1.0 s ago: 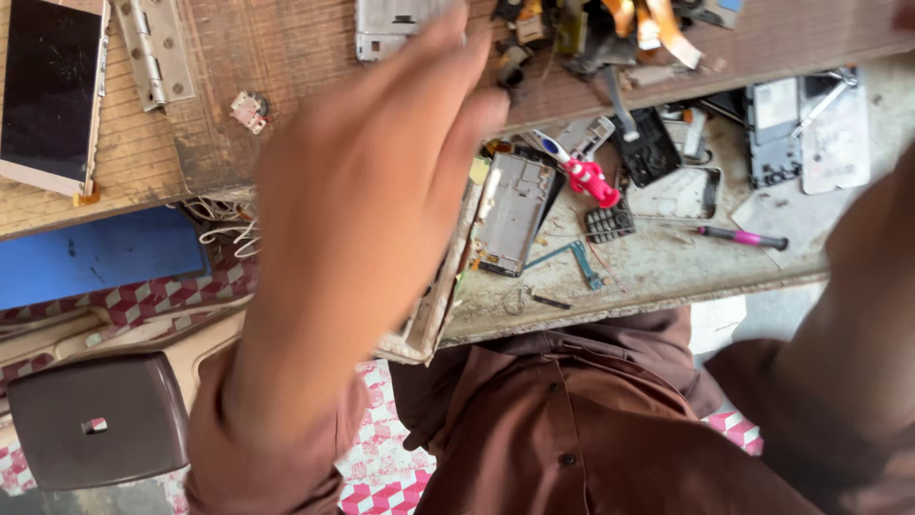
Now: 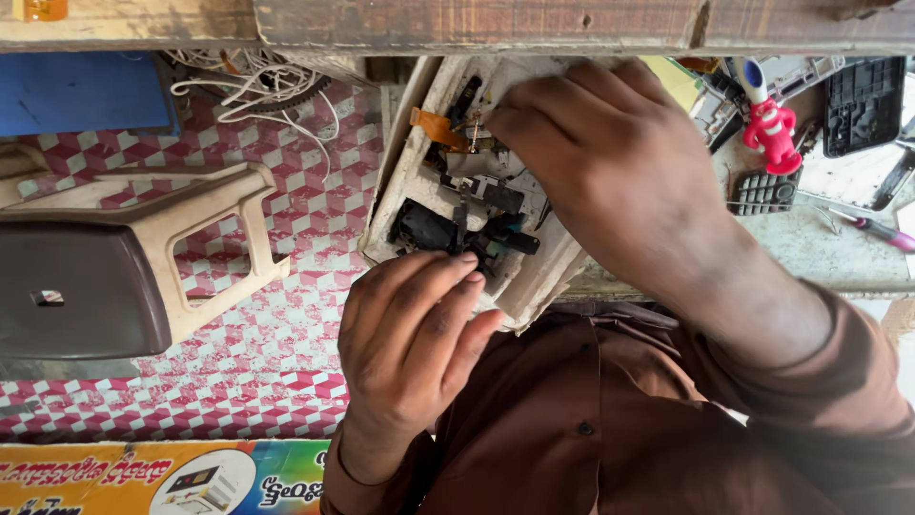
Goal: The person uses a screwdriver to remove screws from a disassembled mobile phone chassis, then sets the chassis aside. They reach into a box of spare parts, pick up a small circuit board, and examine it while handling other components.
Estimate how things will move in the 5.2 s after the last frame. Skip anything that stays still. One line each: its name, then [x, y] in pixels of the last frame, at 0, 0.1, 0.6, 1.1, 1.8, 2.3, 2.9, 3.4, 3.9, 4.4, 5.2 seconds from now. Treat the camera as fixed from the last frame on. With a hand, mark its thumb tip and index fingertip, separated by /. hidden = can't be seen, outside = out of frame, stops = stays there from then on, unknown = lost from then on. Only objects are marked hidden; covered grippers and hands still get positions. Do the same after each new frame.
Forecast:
small metallic phone component: hidden hidden [583, 136] [709, 226] [792, 252] [792, 252] [792, 252] [792, 252] [792, 252] hidden hidden
left hand: [501, 308]/[470, 276] [491, 305]/[464, 275] [486, 302]/[465, 278] [506, 175]/[500, 151] [528, 146]/[510, 163] [500, 151]/[492, 169] [526, 164]/[516, 150] [482, 231]/[488, 191] [454, 267]/[427, 236] [363, 304]/[352, 299] [374, 336]/[360, 326]
right hand: [513, 124]/[505, 122] [523, 136]/[510, 129] [605, 147]/[612, 135] [727, 234]/[729, 216] [842, 261]/[846, 247] [752, 280]/[761, 262] outside [770, 305]/[777, 295] [561, 161]/[569, 157] [522, 155]/[513, 146] [521, 160]/[515, 155]

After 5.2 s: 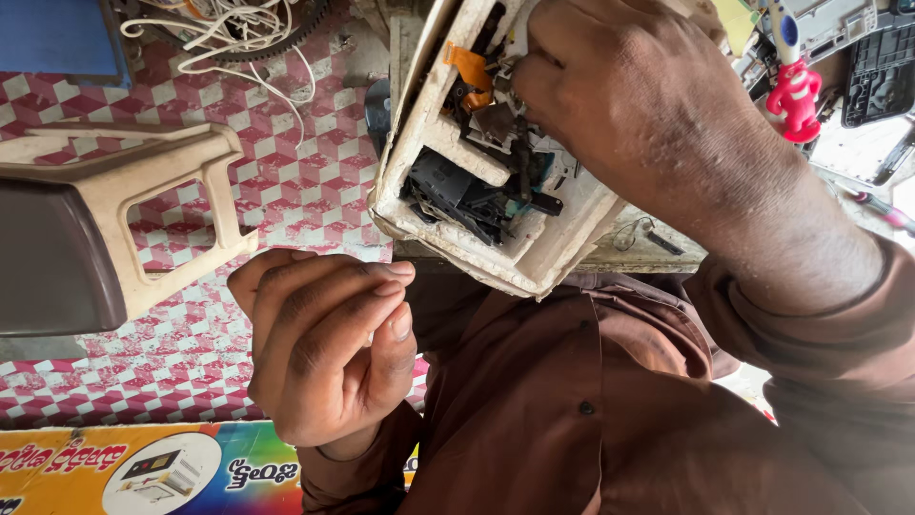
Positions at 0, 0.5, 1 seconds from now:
left hand: [400, 295]/[386, 283] [442, 273]/[421, 256] [426, 259]/[411, 248]
right hand: [561, 104]/[556, 97] [571, 100]/[575, 101] [538, 85]/[518, 78]

